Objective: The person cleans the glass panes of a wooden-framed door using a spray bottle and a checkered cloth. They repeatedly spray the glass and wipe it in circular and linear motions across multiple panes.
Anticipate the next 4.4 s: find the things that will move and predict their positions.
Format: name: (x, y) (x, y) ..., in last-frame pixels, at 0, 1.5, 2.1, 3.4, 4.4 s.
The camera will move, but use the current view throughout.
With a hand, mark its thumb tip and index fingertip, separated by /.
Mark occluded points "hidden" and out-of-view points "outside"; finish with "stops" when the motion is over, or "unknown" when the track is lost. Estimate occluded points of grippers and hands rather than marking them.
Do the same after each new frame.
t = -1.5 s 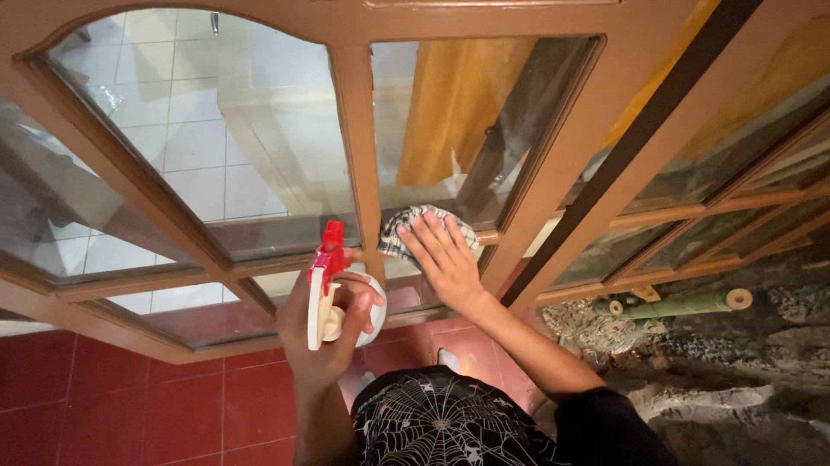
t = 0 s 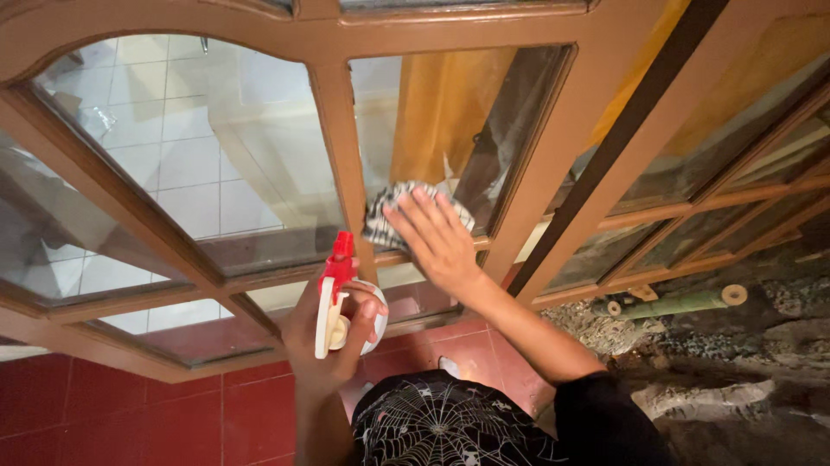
white spray bottle with red nozzle: (342, 303) (366, 298) (365, 299) (360, 314) (368, 323)
black and white checkered cloth: (415, 216) (483, 106) (466, 229) (418, 259) (470, 269)
left hand: (368, 300)/(352, 262) (390, 298)/(382, 259) (388, 300)/(377, 263) (382, 314)/(368, 274) (392, 320)/(381, 289)
right hand: (417, 232)/(392, 207) (483, 143)/(490, 84) (476, 247)/(460, 219) (421, 288)/(401, 256) (471, 298)/(455, 264)

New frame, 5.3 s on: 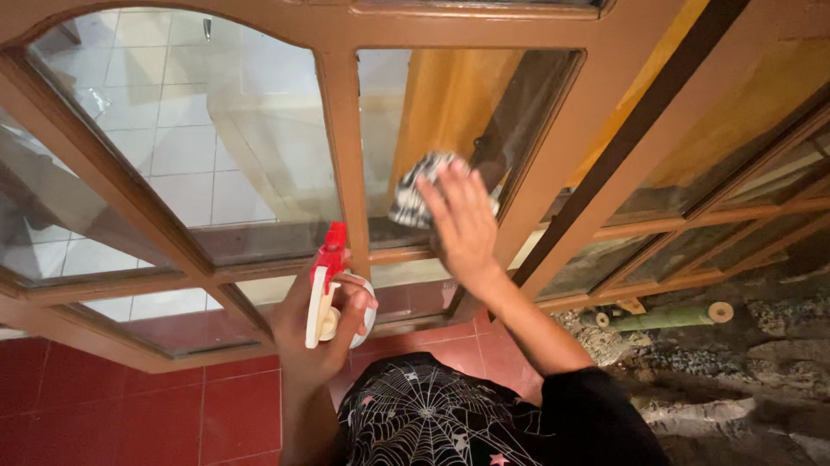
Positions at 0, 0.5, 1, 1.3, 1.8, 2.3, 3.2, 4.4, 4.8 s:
white spray bottle with red nozzle: (333, 294) (329, 290) (342, 282) (359, 282) (374, 266) (390, 244) (355, 270) (347, 281) (351, 282)
black and white checkered cloth: (438, 193) (403, 126) (462, 150) (487, 103) (465, 182) (475, 150) (443, 150) (419, 231) (430, 201)
left hand: (359, 293)/(340, 252) (355, 290)/(340, 248) (369, 283)/(355, 243) (385, 283)/(372, 240) (401, 265)/(393, 226) (422, 247)/(413, 202) (386, 270)/(371, 226) (376, 279)/(359, 233) (381, 282)/(364, 235)
right hand: (445, 208)/(423, 177) (408, 144)/(377, 110) (466, 166)/(453, 130) (503, 136)/(492, 85) (475, 200)/(465, 166) (480, 178)/(477, 136) (443, 169)/(426, 138) (424, 247)/(405, 223) (432, 217)/(412, 189)

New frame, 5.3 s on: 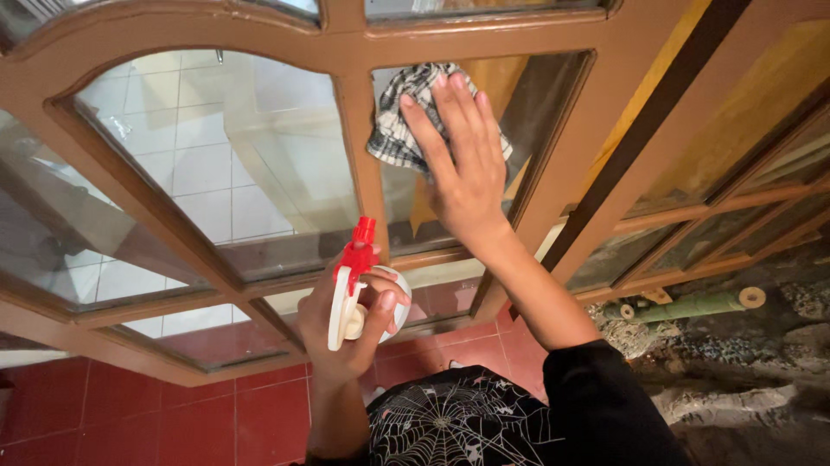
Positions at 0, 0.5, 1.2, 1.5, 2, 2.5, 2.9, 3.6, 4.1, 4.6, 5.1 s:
white spray bottle with red nozzle: (358, 293) (363, 287) (361, 290) (355, 294) (349, 298) (344, 297) (342, 299) (359, 296) (370, 298) (371, 294) (369, 290)
black and white checkered cloth: (429, 119) (476, 110) (450, 217) (431, 135) (417, 203) (404, 110) (414, 187) (422, 254) (458, 248) (470, 136) (466, 182)
left hand: (388, 290)/(370, 247) (392, 285)/(379, 245) (387, 290)/(375, 251) (385, 293)/(371, 252) (377, 295)/(360, 253) (374, 294)/(357, 254) (369, 295)/(353, 256) (385, 293)/(374, 259) (396, 294)/(383, 256) (397, 292)/(384, 252) (396, 289)/(381, 248)
right hand: (435, 138)/(409, 100) (480, 140)/(468, 91) (455, 229)/(435, 207) (436, 155)/(409, 121) (423, 218)/(397, 192) (417, 143)/(382, 100) (418, 207)/(393, 177) (417, 280)/(398, 248) (464, 271)/(446, 235) (478, 167)/(465, 116) (473, 207)/(460, 170)

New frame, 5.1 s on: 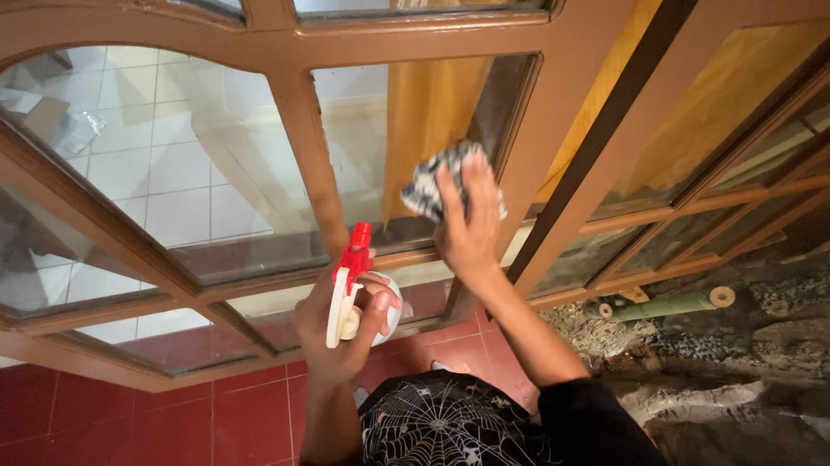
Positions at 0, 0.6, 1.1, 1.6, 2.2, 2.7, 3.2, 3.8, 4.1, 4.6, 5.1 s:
white spray bottle with red nozzle: (354, 294) (358, 291) (354, 294) (347, 295) (336, 301) (325, 305) (328, 303) (321, 307) (323, 307) stops
black and white checkered cloth: (450, 183) (451, 163) (465, 173) (457, 191) (427, 210) (437, 201) (417, 140) (403, 144) (392, 125) (462, 117) (427, 119)
left hand: (382, 292)/(365, 251) (383, 290)/(373, 249) (382, 293)/(368, 252) (375, 293)/(361, 254) (362, 298)/(348, 257) (352, 300)/(334, 261) (355, 299)/(338, 260) (349, 303)/(331, 263) (352, 301)/(334, 264) stops
right hand: (457, 207)/(443, 171) (457, 188)/(446, 146) (467, 197)/(461, 160) (463, 211)/(451, 177) (436, 230)/(414, 203) (446, 219)/(422, 190) (426, 169)/(395, 129) (410, 163)/(376, 129) (400, 144)/(359, 105) (474, 152)/(459, 96) (437, 150)/(413, 97)

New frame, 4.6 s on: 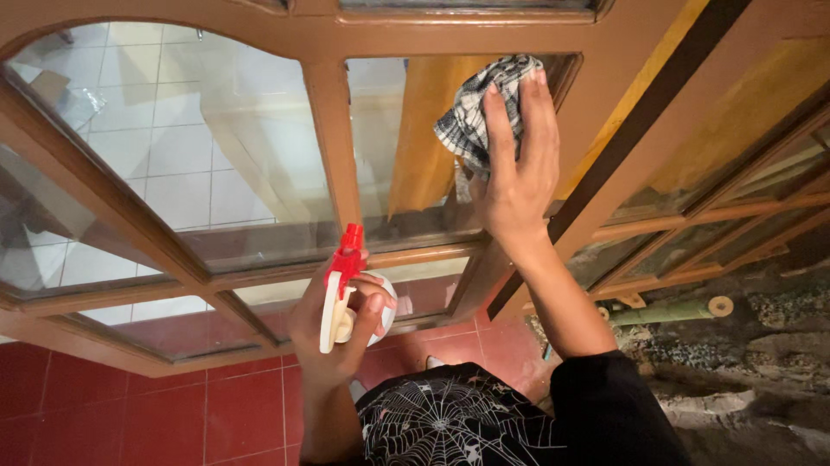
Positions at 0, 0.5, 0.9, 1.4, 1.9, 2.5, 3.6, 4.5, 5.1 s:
white spray bottle with red nozzle: (348, 298) (346, 298) (344, 300) (339, 307) (339, 312) (356, 309) (383, 300) (357, 309) (360, 311)
black and white checkered cloth: (490, 113) (456, 113) (426, 131) (410, 237) (407, 174) (463, 102) (462, 221) (427, 105) (412, 216)
left hand: (376, 294)/(359, 254) (372, 294)/(357, 253) (374, 297)/(356, 255) (367, 301)/(350, 262) (369, 307)/(350, 265) (384, 305)/(369, 264) (407, 298)/(397, 258) (385, 307)/(370, 266) (386, 308)/(369, 265)
right hand: (498, 149)/(490, 91) (462, 145)/(445, 89) (425, 159)/(400, 115) (409, 256)/(389, 230) (404, 188)/(379, 160) (471, 119)/(452, 76) (468, 236)/(454, 207) (429, 122)/(407, 81) (413, 224)/(391, 201)

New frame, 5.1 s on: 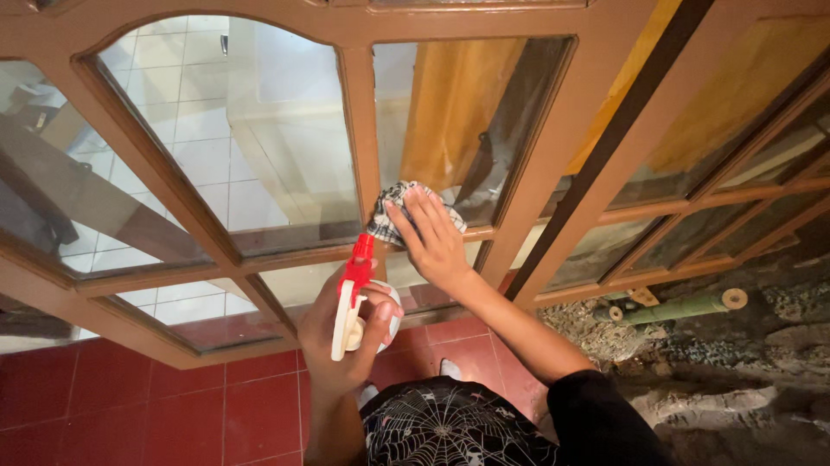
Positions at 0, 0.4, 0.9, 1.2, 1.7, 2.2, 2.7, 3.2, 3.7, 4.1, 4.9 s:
white spray bottle with red nozzle: (359, 306) (357, 309) (364, 305) (377, 300) (383, 294) (371, 297) (361, 290) (351, 296) (356, 293) (354, 296) (344, 302)
black and white checkered cloth: (412, 215) (412, 181) (454, 101) (479, 121) (461, 225) (481, 112) (406, 106) (492, 111) (471, 201) (469, 245) (414, 254)
left hand: (385, 303)/(368, 260) (383, 303)/(369, 264) (392, 300)/(377, 262) (403, 298)/(392, 259) (407, 292)/(398, 253) (396, 297)/(385, 257) (387, 290)/(375, 251) (378, 295)/(366, 257) (382, 291)/(371, 253) (380, 295)/(370, 256) (369, 300)/(355, 261)
right hand: (414, 223)/(392, 200) (413, 194)/(388, 167) (458, 124)/(445, 75) (483, 150)/(479, 102) (468, 237)/(457, 211) (480, 146)/(479, 90) (415, 130)/(382, 84) (495, 139)/(490, 91) (480, 214)/(467, 188) (474, 262)/(459, 233) (416, 274)/(398, 243)

